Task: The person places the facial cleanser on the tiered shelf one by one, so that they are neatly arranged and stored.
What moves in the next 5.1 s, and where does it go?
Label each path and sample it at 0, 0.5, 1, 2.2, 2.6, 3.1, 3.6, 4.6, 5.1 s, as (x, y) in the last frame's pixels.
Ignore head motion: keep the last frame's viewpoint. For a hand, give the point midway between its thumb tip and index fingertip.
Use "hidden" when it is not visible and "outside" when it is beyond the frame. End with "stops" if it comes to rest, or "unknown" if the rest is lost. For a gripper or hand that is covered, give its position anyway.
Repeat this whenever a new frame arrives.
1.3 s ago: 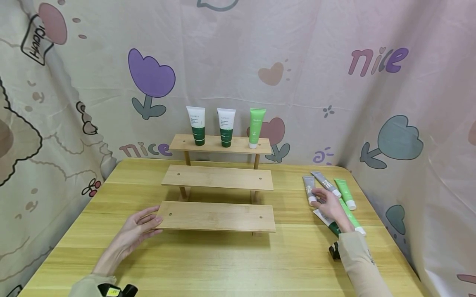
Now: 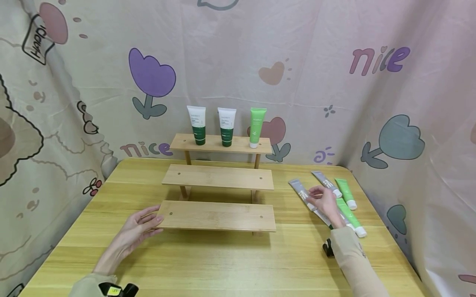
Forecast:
gray facial cleanser tube: (301, 192) (301, 192) (300, 192) (297, 176) (295, 173) (289, 171) (280, 167) (267, 155) (253, 153)
right hand: (305, 197) (304, 199) (304, 197) (297, 185) (294, 182) (287, 179) (276, 177) (261, 165) (244, 162)

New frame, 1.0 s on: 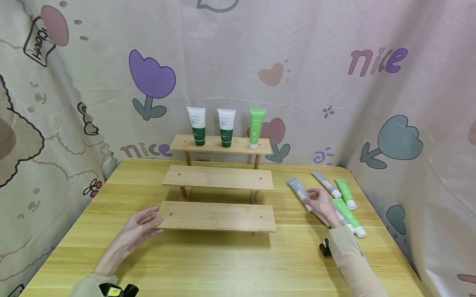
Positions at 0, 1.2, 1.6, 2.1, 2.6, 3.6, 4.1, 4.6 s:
gray facial cleanser tube: (300, 192) (297, 176) (294, 173) (289, 171) (279, 168) (266, 156) (253, 153) (233, 154)
right hand: (303, 198) (297, 186) (293, 182) (287, 179) (276, 177) (261, 165) (244, 163) (225, 161)

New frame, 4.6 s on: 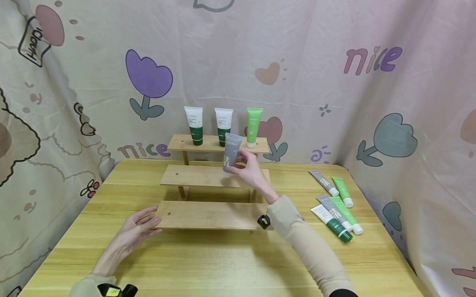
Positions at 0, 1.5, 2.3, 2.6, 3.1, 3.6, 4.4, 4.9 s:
gray facial cleanser tube: (231, 153) (195, 158) stops
right hand: (222, 161) (188, 165) (194, 165) (202, 168) (220, 176) (250, 184) (293, 203) (309, 212)

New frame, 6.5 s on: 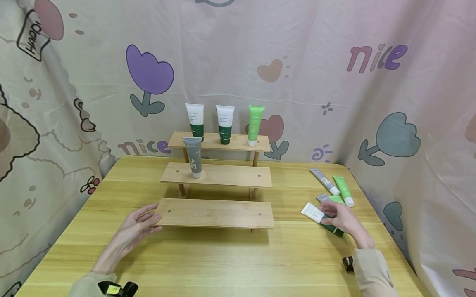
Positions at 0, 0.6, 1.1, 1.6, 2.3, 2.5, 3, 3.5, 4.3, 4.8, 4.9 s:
white and dark green cleanser tube: (322, 219) (320, 218) (319, 215) (317, 209) (309, 198) (307, 194) (300, 185) (289, 175) (263, 163) (246, 161) (244, 161)
right hand: (318, 217) (316, 221) (316, 219) (312, 211) (305, 199) (302, 194) (294, 183) (283, 174) (256, 162) (239, 160) (237, 159)

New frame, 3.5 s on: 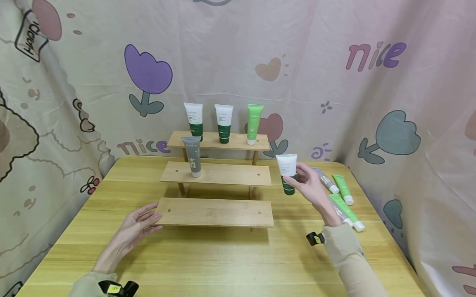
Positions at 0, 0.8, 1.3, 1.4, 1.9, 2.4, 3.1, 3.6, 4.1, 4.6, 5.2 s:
white and dark green cleanser tube: (288, 173) (262, 162) (245, 160) (243, 160) (233, 159) (226, 159) stops
right hand: (282, 173) (255, 161) (238, 159) (236, 158) (226, 157) (219, 156) (215, 157) (219, 159) (244, 172) (286, 184) (314, 195)

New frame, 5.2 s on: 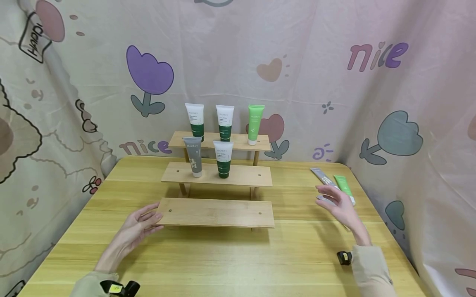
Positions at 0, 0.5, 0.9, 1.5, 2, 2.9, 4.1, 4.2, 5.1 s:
gray facial cleanser tube: (322, 198) (322, 198) (322, 198) (333, 212) (331, 213) (328, 212) (324, 203) (323, 201) (317, 188)
right hand: (315, 196) (326, 203) (330, 209) (332, 213) (330, 213) (326, 217) (324, 208) (323, 206) (315, 193)

